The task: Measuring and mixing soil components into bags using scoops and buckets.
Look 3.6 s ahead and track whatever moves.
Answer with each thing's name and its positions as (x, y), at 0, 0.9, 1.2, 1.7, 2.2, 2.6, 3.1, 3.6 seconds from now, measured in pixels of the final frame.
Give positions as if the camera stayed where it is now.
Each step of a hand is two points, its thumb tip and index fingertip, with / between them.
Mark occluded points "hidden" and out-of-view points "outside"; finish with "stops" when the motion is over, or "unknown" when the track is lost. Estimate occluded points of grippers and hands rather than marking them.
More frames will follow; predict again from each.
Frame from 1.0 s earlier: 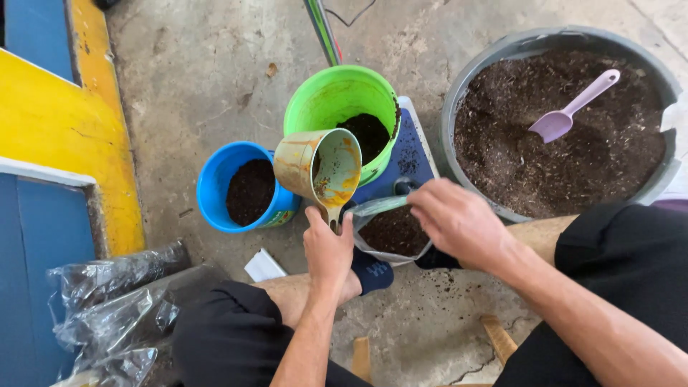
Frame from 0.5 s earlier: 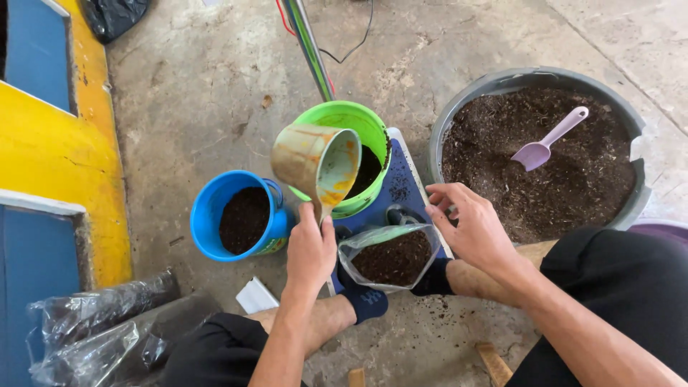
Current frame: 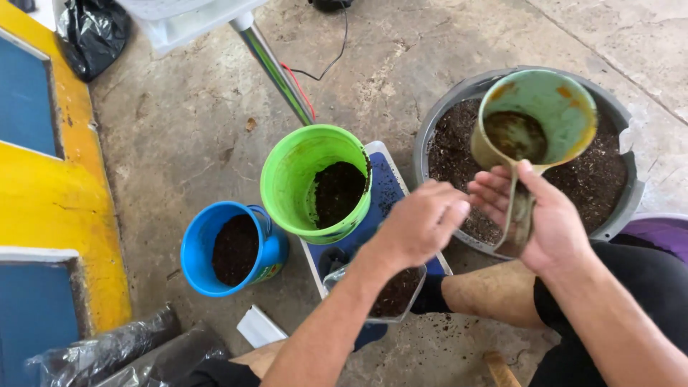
stained pale green measuring scoop: (534, 125) (598, 99) (574, 106) (572, 107) (563, 108) (557, 110) (555, 116) (547, 109)
lime green plastic bucket: (317, 184) (317, 184) (316, 186) (333, 200) (326, 182) (342, 185) (328, 208) (325, 197)
left hand: (457, 203)/(450, 195) (290, 195)/(285, 182) (294, 225)/(294, 232) (289, 227)/(286, 222) (309, 227)/(312, 226) (288, 212)/(257, 193) (289, 228)/(269, 232) (272, 227)/(256, 227)
right hand: (531, 160)/(497, 171) (567, 146)/(543, 154) (548, 151)/(528, 161) (540, 151)/(525, 162) (533, 151)/(519, 162) (527, 154)/(515, 164) (525, 154)/(515, 165) (514, 156)/(513, 167)

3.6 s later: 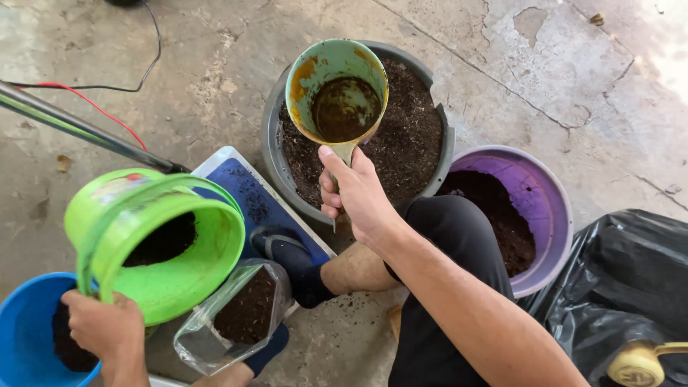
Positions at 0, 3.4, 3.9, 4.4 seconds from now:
stained pale green measuring scoop: (338, 95) (237, 236) hidden hidden
lime green plastic bucket: (156, 245) (77, 324) (140, 302) (139, 293)
left hand: (115, 295)/(89, 304) outside outside outside
right hand: (324, 150)/(330, 160) (226, 290)/(229, 209) (272, 242)/(283, 237) (273, 239)/(273, 230)

